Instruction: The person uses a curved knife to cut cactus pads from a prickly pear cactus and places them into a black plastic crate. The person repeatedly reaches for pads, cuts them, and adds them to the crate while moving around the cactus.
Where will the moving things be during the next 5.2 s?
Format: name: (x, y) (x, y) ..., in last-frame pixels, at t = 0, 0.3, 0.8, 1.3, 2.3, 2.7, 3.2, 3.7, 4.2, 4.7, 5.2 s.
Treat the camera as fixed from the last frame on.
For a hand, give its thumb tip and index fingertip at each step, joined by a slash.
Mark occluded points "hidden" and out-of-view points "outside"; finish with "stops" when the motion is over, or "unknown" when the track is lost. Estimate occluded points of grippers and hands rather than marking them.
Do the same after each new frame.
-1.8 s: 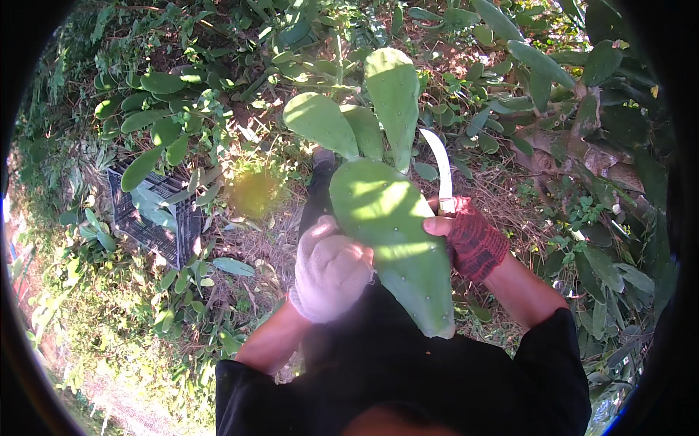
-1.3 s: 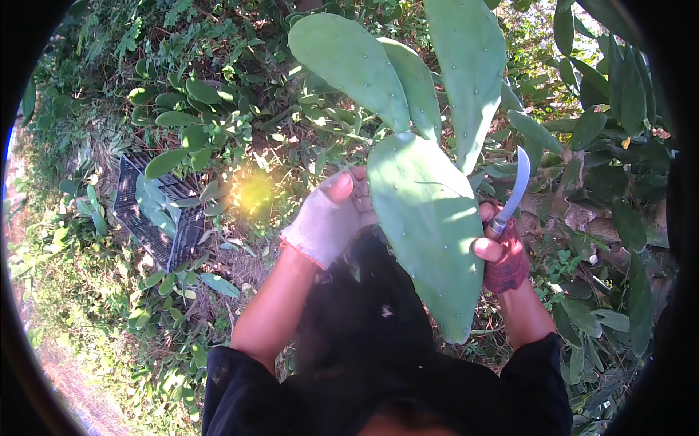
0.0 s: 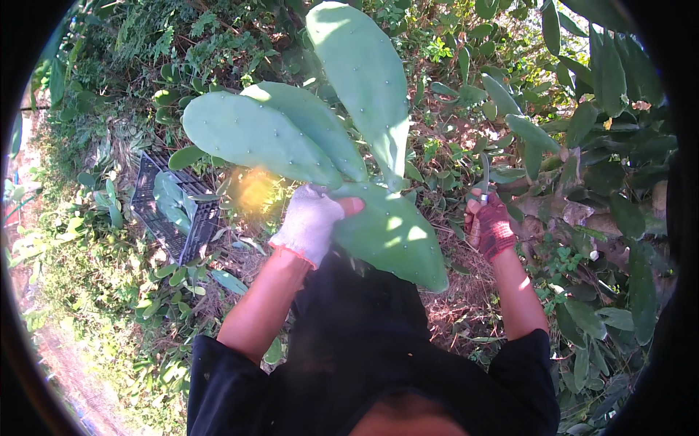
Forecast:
curved knife with wooden handle: (485, 190) (460, 208) (399, 219) (400, 218) (388, 186) (399, 183) (401, 185) (404, 159) (419, 154) (503, 177) (461, 198)
large green cactus pad: (388, 234) (371, 217) (368, 231) (372, 231) (365, 215) (371, 209) (368, 205) (377, 203) (396, 206) (395, 191) (412, 206)
left hand: (359, 202)/(357, 185) (347, 198)/(336, 184) (350, 214)/(334, 190) (355, 216)/(337, 186) (343, 185)/(331, 152) (355, 178)/(342, 153) (343, 161)/(321, 135) (363, 166)/(345, 134) (368, 157)/(348, 117) (359, 150)/(344, 111) (390, 173)/(376, 139)
right hand: (467, 202)/(468, 191) (453, 228)/(458, 205) (408, 251)/(404, 222) (411, 246)/(414, 220) (391, 233)/(402, 186) (404, 232)/(416, 190) (404, 239)/(420, 188) (405, 210)/(418, 172) (434, 203)/(436, 162) (491, 188)/(491, 170) (469, 231)/(473, 199)

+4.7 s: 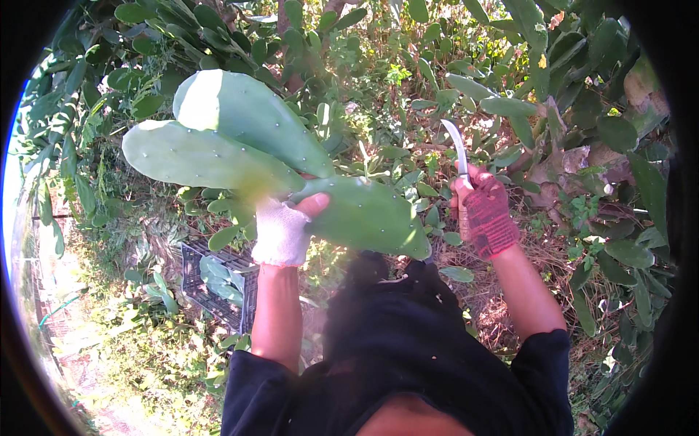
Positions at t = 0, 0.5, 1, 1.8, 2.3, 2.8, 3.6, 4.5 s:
curved knife with wooden handle: (462, 167) (418, 201) (393, 208) (390, 196) (428, 184) (463, 173) (450, 163) (473, 173)
large green cactus pad: (363, 216) (383, 222) (363, 228) (367, 224) (394, 220) (367, 207) (395, 227) (374, 196)
left hand: (326, 198)/(309, 175) (355, 205)/(340, 185) (354, 211)/(338, 206) (350, 206)/(337, 199) (379, 203)/(363, 178) (350, 185)/(338, 169) (376, 199)/(376, 158) (373, 183)/(363, 164)
right hand: (454, 181)/(452, 166) (436, 224)/(427, 198) (425, 243)/(409, 206) (416, 234)/(411, 192) (424, 196)/(428, 187) (441, 201)/(444, 169) (422, 206)/(411, 164) (460, 180)/(462, 172)

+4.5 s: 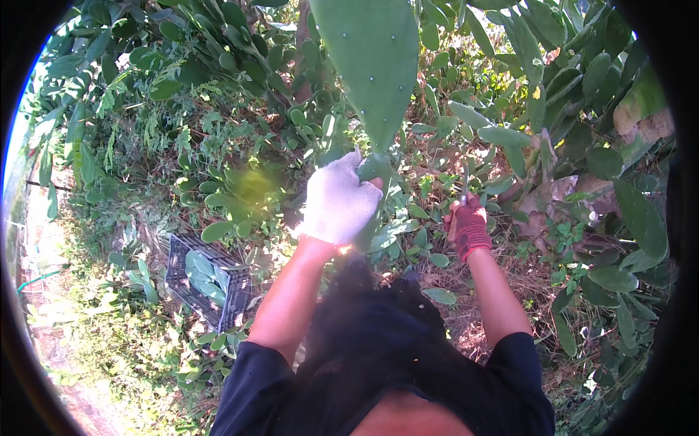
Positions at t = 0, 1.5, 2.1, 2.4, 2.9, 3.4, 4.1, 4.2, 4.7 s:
curved knife with wooden handle: (464, 191) (403, 169) (380, 153) (402, 178) (452, 208) (356, 239) (324, 291) (317, 296) (253, 318)
large green cactus pad: (375, 196) (365, 217) (354, 212) (338, 218) (315, 182) (307, 209) (335, 252) (333, 258) (295, 288)
left hand: (376, 185)/(368, 167) (389, 188)/(381, 175) (376, 182)/(373, 170) (357, 181)/(360, 166) (289, 170)/(280, 149) (220, 207)/(224, 185) (318, 370)/(318, 369) (332, 383)/(332, 383) (328, 393)/(332, 393)
right hand: (452, 197)/(455, 190) (424, 206)/(429, 179) (402, 181)/(399, 161) (420, 194)/(419, 173) (444, 220)/(444, 211) (350, 258)/(343, 242) (322, 307)/(325, 302) (316, 311)/(320, 308) (248, 323)/(254, 324)

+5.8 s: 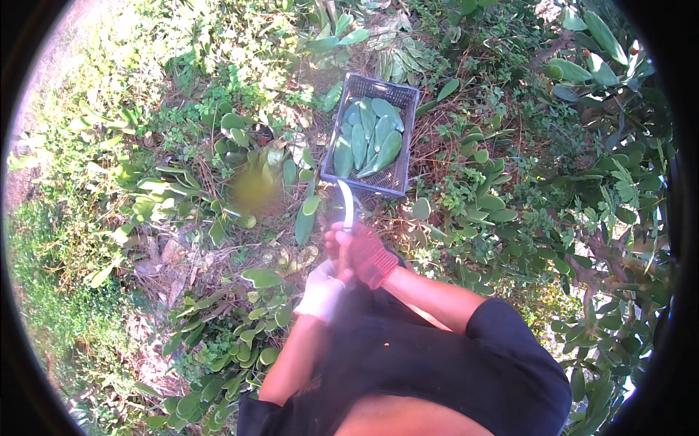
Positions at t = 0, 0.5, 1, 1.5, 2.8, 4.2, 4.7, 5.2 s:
curved knife with wooden handle: (348, 218) (266, 177) (274, 147) (398, 198) (404, 196) (401, 159) (410, 195) (379, 195)
left hand: (349, 270)/(348, 262) (270, 214)/(283, 211) (280, 184)/(296, 177) (242, 215)/(239, 207) (246, 223)/(243, 216) (273, 207)/(272, 198) (260, 214)/(258, 207) (266, 208)/(264, 201)
right hand: (337, 233)/(335, 224) (258, 214)/(263, 179) (273, 177)/(284, 140) (395, 202)/(391, 202) (400, 194)/(398, 192) (399, 170)/(392, 163) (405, 195)/(401, 196) (375, 194)/(374, 198)

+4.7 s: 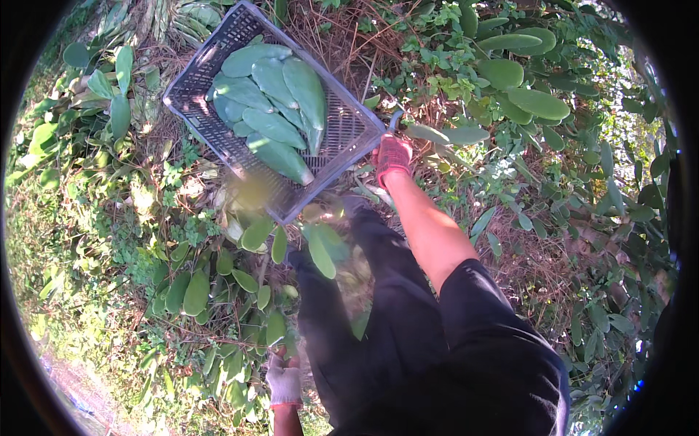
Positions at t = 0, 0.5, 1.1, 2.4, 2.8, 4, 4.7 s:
curved knife with wooden handle: (393, 126) (361, 178) (386, 132) (383, 146) (376, 375) hidden outside
left hand: (295, 360)/(286, 349) (292, 353)/(282, 341) (295, 355)/(287, 338) (297, 356)/(287, 339) (286, 378)/(266, 359) unknown
right hand: (386, 132)/(384, 140) (356, 186)/(360, 186) (380, 141)/(377, 144) (374, 166)/(377, 163) (413, 414)/(379, 386) unknown

